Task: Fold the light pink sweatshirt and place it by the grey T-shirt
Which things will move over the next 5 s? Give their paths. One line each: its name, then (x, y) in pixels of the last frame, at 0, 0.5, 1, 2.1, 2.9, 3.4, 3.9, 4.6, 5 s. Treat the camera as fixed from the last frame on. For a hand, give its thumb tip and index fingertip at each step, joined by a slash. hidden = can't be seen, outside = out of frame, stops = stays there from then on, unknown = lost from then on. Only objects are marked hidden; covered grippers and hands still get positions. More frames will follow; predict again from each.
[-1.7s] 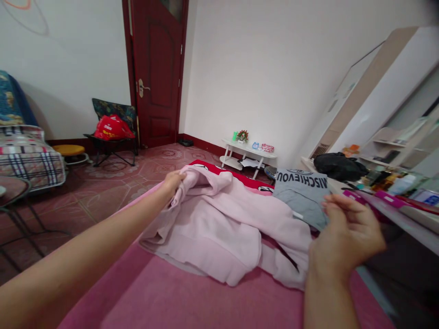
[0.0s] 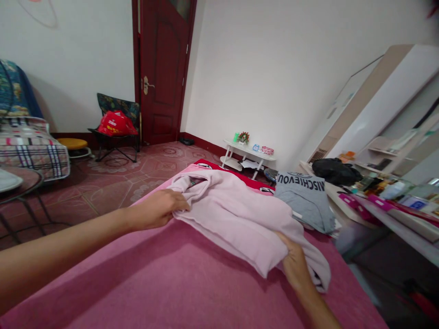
light pink sweatshirt: (237, 219) (236, 237) (236, 251) (229, 234) (224, 254) (216, 251) (220, 237) (224, 233) (227, 227)

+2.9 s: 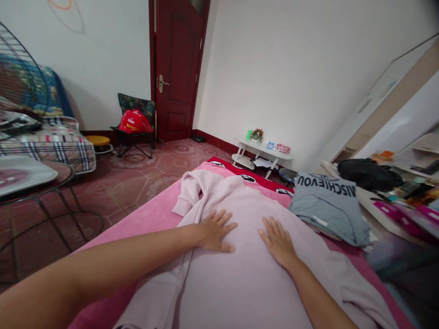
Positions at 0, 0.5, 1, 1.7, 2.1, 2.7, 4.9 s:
light pink sweatshirt: (240, 260) (232, 257) (234, 240) (240, 237) (243, 231) (243, 235) hidden
left hand: (235, 252)/(237, 224) (174, 217)/(182, 220) (218, 190)/(212, 171) (214, 184)/(214, 183) (219, 158)/(218, 150) (192, 215)/(197, 220) unknown
right hand: (261, 231)/(264, 218) (305, 281)/(296, 266) (297, 244)/(307, 223) (304, 233)/(299, 227) (315, 185)/(316, 177) (331, 325)/(306, 286) unknown

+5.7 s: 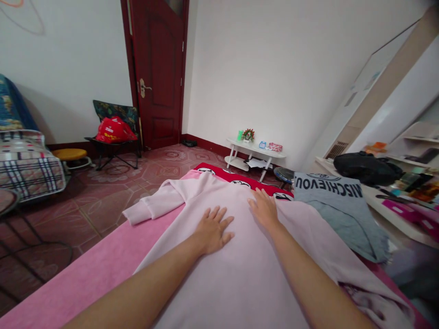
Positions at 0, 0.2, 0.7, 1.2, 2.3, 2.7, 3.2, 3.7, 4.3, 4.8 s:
light pink sweatshirt: (240, 256) (240, 256) (240, 256) (235, 269) (240, 286) (237, 272) (252, 274) (265, 270) (260, 262) (255, 262)
right hand: (251, 205)/(252, 196) (245, 209)/(248, 200) (247, 226)/(253, 216) (249, 227)/(255, 217) (252, 214)/(246, 199) (253, 208)/(256, 210) (291, 187)/(288, 187) unknown

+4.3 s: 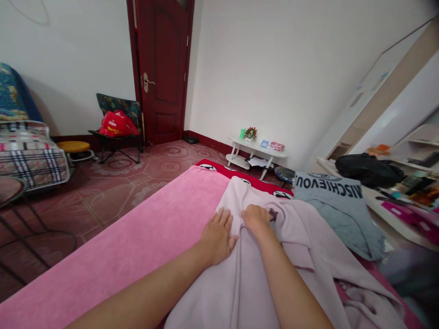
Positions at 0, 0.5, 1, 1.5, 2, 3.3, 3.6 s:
light pink sweatshirt: (257, 256) (251, 255) (254, 283) (260, 278) (264, 278) (269, 268) (264, 264)
left hand: (238, 237)/(233, 216) (229, 224)/(227, 211) (225, 227)/(227, 216) (229, 230)/(237, 222) (231, 239)/(241, 228) (243, 191)/(240, 177) (238, 190)/(241, 182)
right hand: (244, 210)/(247, 213) (234, 195)/(237, 189) (239, 228)/(239, 215) (288, 242)/(303, 244) (338, 242)/(340, 243) (208, 323)/(193, 301) outside

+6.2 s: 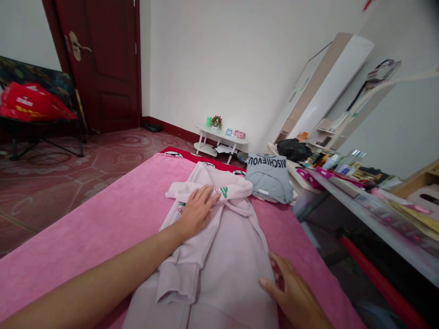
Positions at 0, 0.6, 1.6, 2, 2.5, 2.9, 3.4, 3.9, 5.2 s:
light pink sweatshirt: (216, 238) (217, 233) (203, 217) (199, 217) (200, 216) (205, 213) (208, 219) (206, 215) (199, 239)
left hand: (208, 211)/(220, 194) (234, 153)/(227, 163) (196, 155)/(186, 161) (173, 167)/(169, 163) (158, 149)/(157, 147) (226, 274)/(231, 287) (223, 223)/(224, 206) (222, 223)/(220, 222) (221, 220)/(216, 200)
right hand: (266, 275)/(267, 250) (261, 283)/(264, 252) (228, 181)/(223, 175) (210, 185)/(213, 178) (211, 185)/(215, 177) unknown

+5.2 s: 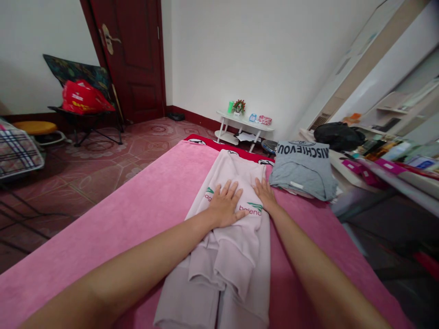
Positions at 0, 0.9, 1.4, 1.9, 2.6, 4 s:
light pink sweatshirt: (226, 228) (231, 234) (233, 228) (253, 225) (237, 198) (282, 143)
left hand: (250, 212)/(243, 190) (216, 266)/(236, 264) unknown
right hand: (253, 186)/(257, 179) (268, 272)/(252, 265) (264, 268)/(250, 248) (290, 243)/(274, 227) (267, 181)/(271, 174) (306, 158)/(322, 146)

